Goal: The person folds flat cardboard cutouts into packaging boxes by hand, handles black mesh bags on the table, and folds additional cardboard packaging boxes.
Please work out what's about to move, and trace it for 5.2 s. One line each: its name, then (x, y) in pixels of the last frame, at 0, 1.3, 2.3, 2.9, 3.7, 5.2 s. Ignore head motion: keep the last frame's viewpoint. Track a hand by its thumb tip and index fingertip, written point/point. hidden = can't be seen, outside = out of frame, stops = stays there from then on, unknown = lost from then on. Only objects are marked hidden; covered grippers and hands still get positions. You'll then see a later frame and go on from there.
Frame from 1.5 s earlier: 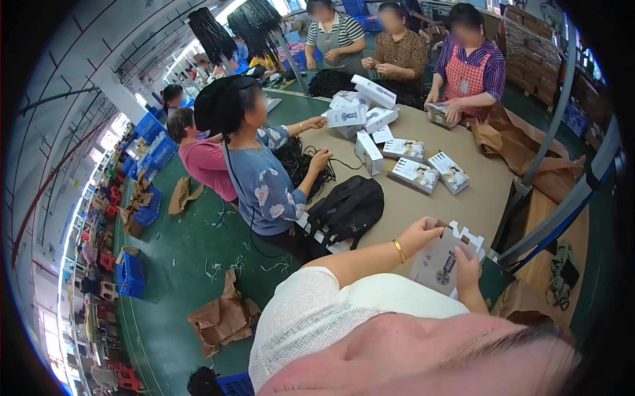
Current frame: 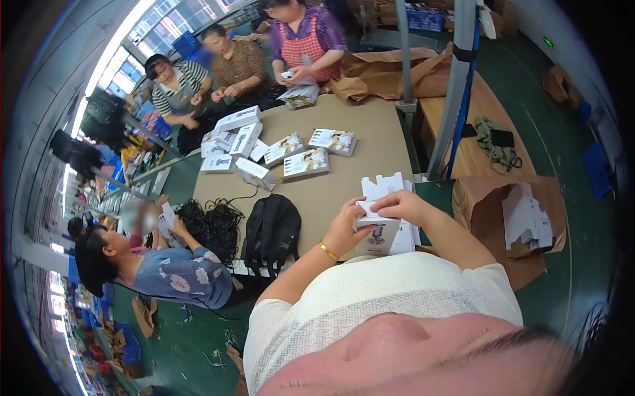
white printed fan box: (375, 230) (283, 118) (283, 118) (283, 118) (283, 118) hidden
white printed fan box: hidden (376, 224) (369, 228) (274, 161) (261, 153) (261, 153)
white printed fan box: hidden hidden hidden (388, 215) (369, 216) (304, 186)
left hand: (373, 229)/(363, 213) (354, 195)/(352, 198) (369, 228)/(360, 213) (331, 196)/(319, 175) (349, 193)/(349, 198) (317, 202)/(313, 191)
right hand: (382, 216)/(373, 208) (380, 207)/(380, 195) (379, 220)/(369, 209) (384, 183)/(396, 162) (379, 204)/(377, 194) (368, 192)/(369, 170)

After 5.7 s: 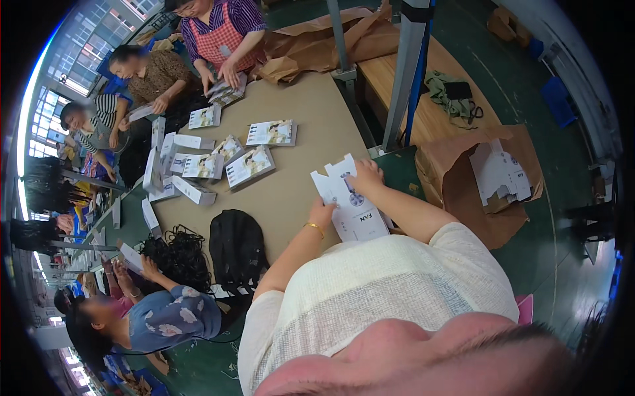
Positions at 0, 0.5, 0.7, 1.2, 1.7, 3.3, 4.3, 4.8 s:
white printed fan box: (350, 203) (344, 209) (340, 210) (342, 213) (345, 216) (210, 182) (208, 205) (208, 205)
white printed fan box: hidden hidden hidden hidden hidden (355, 194) (352, 204) (353, 208)
left hand: (332, 202)/(325, 199) (309, 189)/(307, 185) (305, 188)/(301, 180) (310, 192)/(302, 177) (344, 211)/(329, 191) (331, 186)/(324, 190) (330, 189)/(330, 183) (347, 213)/(337, 200)
right hand: (349, 179)/(356, 162) (341, 186)/(337, 177) (345, 183)/(335, 175) (342, 193)/(334, 180) (349, 184)/(344, 171) (362, 184)/(365, 166) (361, 183)/(352, 182) (362, 178)/(349, 176)

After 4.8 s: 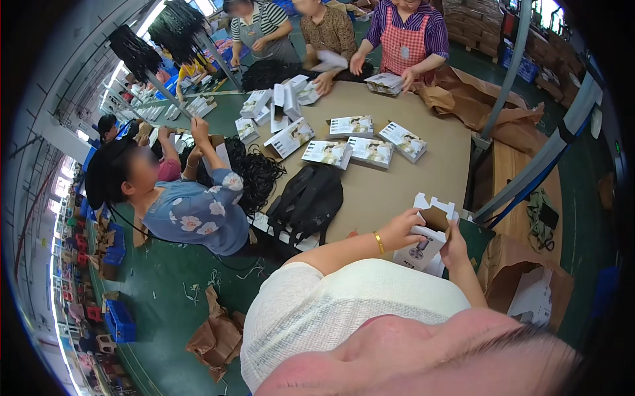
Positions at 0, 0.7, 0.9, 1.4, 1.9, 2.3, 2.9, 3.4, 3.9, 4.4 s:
white printed fan box: (425, 241) (429, 238) (390, 173) (332, 148) stops
black mesh bag: (314, 199) (314, 199) (314, 199) (314, 199) (314, 199) (314, 199) (314, 199) (319, 203) (322, 205) (326, 206)
left hand: (421, 240)/(422, 225) (422, 247)/(420, 230) (410, 210)/(418, 200) (425, 240)/(418, 221) (419, 201)/(416, 207) (418, 210)/(414, 201) (409, 210)/(410, 204) (323, 196)/(312, 176) (322, 196)/(310, 184) (329, 223)/(306, 199)
right hand: (450, 222)/(441, 214) (435, 239)/(434, 222) (452, 215)/(457, 198) (442, 231)/(452, 217) (440, 234)/(441, 219) (448, 222)/(438, 213) (437, 225)/(433, 218) (446, 226)/(444, 226) (446, 229)/(445, 227) (440, 227)/(438, 226)

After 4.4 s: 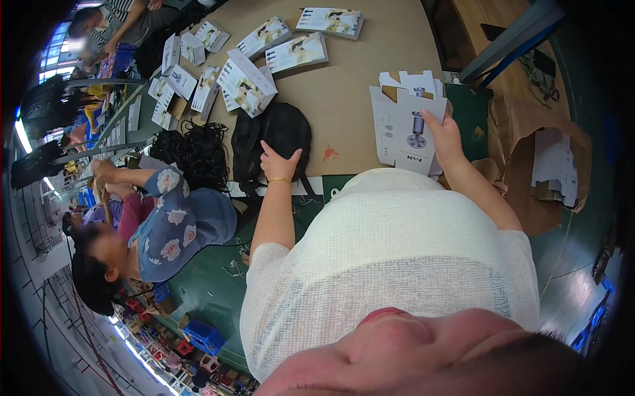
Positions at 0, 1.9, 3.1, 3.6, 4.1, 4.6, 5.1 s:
white printed fan box: (407, 131) (400, 134) (404, 140) (398, 142) (398, 144) (400, 145) (401, 148)
black mesh bag: (283, 139) (269, 138) (289, 134) (293, 133) stops
left hand: (297, 152)/(260, 142) (304, 124)/(298, 121) (306, 129)/(294, 117) (301, 153)/(274, 145) (290, 164)/(280, 158) (287, 160)/(286, 160) (287, 169)/(279, 159)
right hand: (425, 112)/(421, 108) (413, 124)/(411, 119) (418, 123)/(415, 118) (412, 124)/(408, 119) (413, 126)/(409, 122) stops

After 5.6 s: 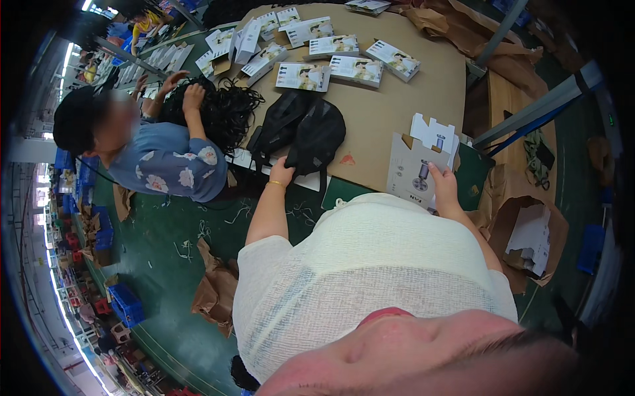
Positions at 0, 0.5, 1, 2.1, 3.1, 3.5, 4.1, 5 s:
black mesh bag: (317, 136) (318, 133) (318, 133) (318, 133) (359, 131) (358, 131) (334, 131) (323, 136)
left hand: (293, 168)/(288, 157) (385, 149)/(381, 144) (414, 142)/(408, 135) (376, 147)/(368, 121) (362, 169)/(361, 146) (362, 169)/(361, 147) (305, 149)/(307, 143) (296, 162)/(300, 152)
right hand: (432, 164)/(429, 162) (420, 168)/(416, 163) (441, 155)/(432, 144) (443, 151)/(442, 141) stops

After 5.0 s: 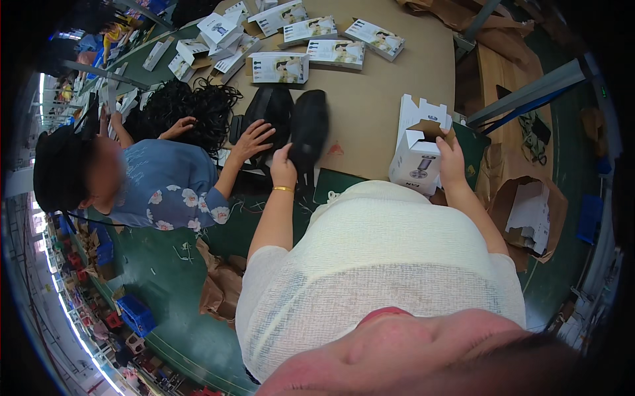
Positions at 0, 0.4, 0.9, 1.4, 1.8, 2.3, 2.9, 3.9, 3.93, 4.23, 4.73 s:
black mesh bag: (310, 127) (328, 134) (326, 131) (320, 128) (317, 126) (317, 122) (316, 121) outside stops
left hand: (285, 157)/(288, 146) (313, 142)/(304, 129) (328, 125)/(308, 114) (353, 131)/(348, 112) (347, 134)/(347, 119) (335, 142)/(325, 121) (339, 144)/(331, 121) unknown
right hand: (438, 138)/(436, 128) (438, 138)/(436, 129) (440, 140)/(438, 131) (437, 142)/(436, 132) (438, 143)/(437, 134) (434, 143)/(433, 135) (432, 146)/(430, 137) (439, 155)/(437, 146) (440, 156)/(438, 147) (431, 154)/(430, 145) (435, 151)/(434, 142)

